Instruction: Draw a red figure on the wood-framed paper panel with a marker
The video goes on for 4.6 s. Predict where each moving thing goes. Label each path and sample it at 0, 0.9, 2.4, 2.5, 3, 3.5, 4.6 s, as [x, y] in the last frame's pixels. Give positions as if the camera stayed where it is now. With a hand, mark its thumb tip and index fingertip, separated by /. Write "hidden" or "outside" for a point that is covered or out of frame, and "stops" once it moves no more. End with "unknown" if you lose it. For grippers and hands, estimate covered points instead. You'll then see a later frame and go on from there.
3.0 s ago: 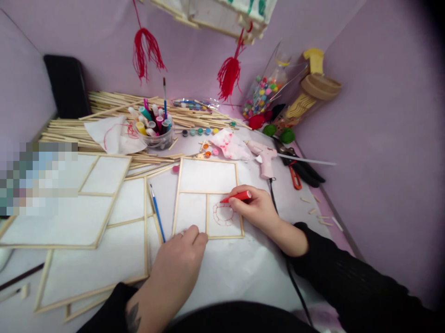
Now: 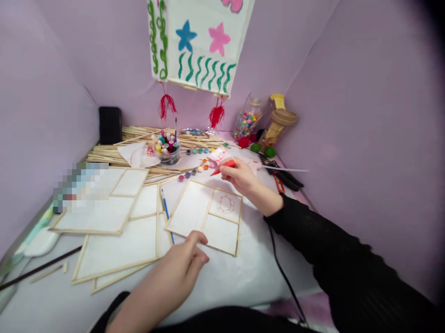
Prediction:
red marker: [224, 167] [231, 192] stops
left hand: [203, 251]/[207, 246] [192, 234]/[209, 221] stops
right hand: [218, 170]/[221, 170] [225, 196]/[225, 195] [224, 196]/[223, 195] [223, 196]/[223, 195] [224, 195]/[224, 193] [224, 194]/[224, 192] [228, 193]/[229, 191]

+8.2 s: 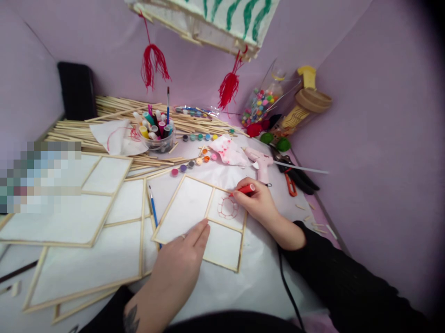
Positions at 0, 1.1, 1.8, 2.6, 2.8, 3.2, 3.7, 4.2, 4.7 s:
red marker: [243, 191] [240, 190] [242, 190] [266, 198] [272, 197] [227, 162] [222, 184] [220, 183] [217, 187]
wood-framed paper panel with red drawing: [204, 220] [204, 220] [204, 220] [210, 225] [215, 226] [226, 234] [224, 233] stops
left hand: [186, 246]/[207, 227] [186, 246]/[208, 227] [186, 246]/[208, 226] [159, 225]/[171, 200] [166, 230]/[174, 202] [196, 287]/[204, 259] [180, 248]/[199, 221] [175, 250]/[194, 222] [175, 251]/[196, 220]
right hand: [234, 193]/[237, 194] [232, 192]/[234, 192] [234, 193]/[236, 194] [256, 210]/[264, 185] [260, 210]/[271, 185] [226, 172]/[225, 154] [218, 189]/[217, 185] [214, 186]/[214, 186] [212, 190]/[211, 190]

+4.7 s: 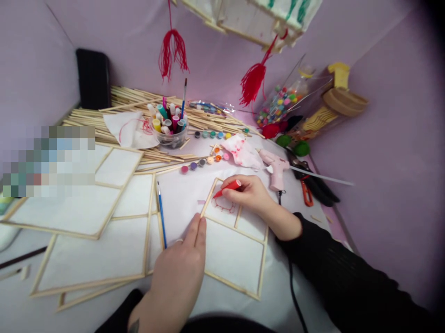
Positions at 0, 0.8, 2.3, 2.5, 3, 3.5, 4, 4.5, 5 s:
red marker: [228, 189] [228, 188] [233, 184] [234, 183] [234, 182] [234, 183] [235, 182] [275, 177] [265, 220]
left hand: [180, 252]/[203, 221] [180, 252]/[202, 221] [180, 252]/[201, 221] [180, 252]/[201, 221] [181, 252]/[202, 220] [181, 252]/[202, 222] [182, 251]/[202, 221] [175, 260]/[200, 225] unknown
right hand: [223, 192]/[222, 191] [223, 191]/[221, 190] [227, 186]/[227, 185] [228, 186]/[228, 186] [230, 184]/[230, 185] [228, 185]/[229, 186] [231, 185]/[231, 186] [270, 182]/[264, 173] [263, 243]/[253, 217]

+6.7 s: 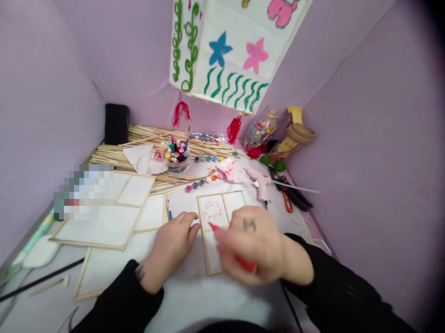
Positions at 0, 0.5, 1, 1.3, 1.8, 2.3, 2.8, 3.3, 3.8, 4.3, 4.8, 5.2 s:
red marker: [233, 250] [247, 251] [262, 253] [242, 201] [222, 208] [218, 207] [218, 206] [218, 206] [217, 206] stops

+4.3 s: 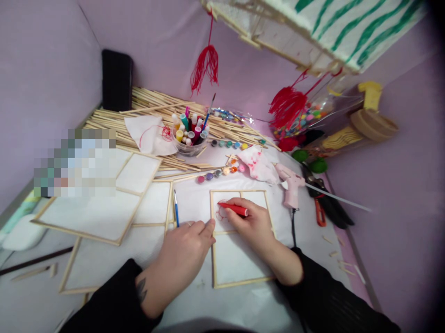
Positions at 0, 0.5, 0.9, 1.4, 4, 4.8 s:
red marker: [234, 208] [233, 210] [232, 211] [232, 212] [238, 204] [275, 212]
right hand: [228, 209]/[225, 204] [227, 210]/[224, 205] [227, 212]/[223, 207] [227, 213]/[223, 209] [230, 228]/[234, 200] [269, 213]/[268, 206]

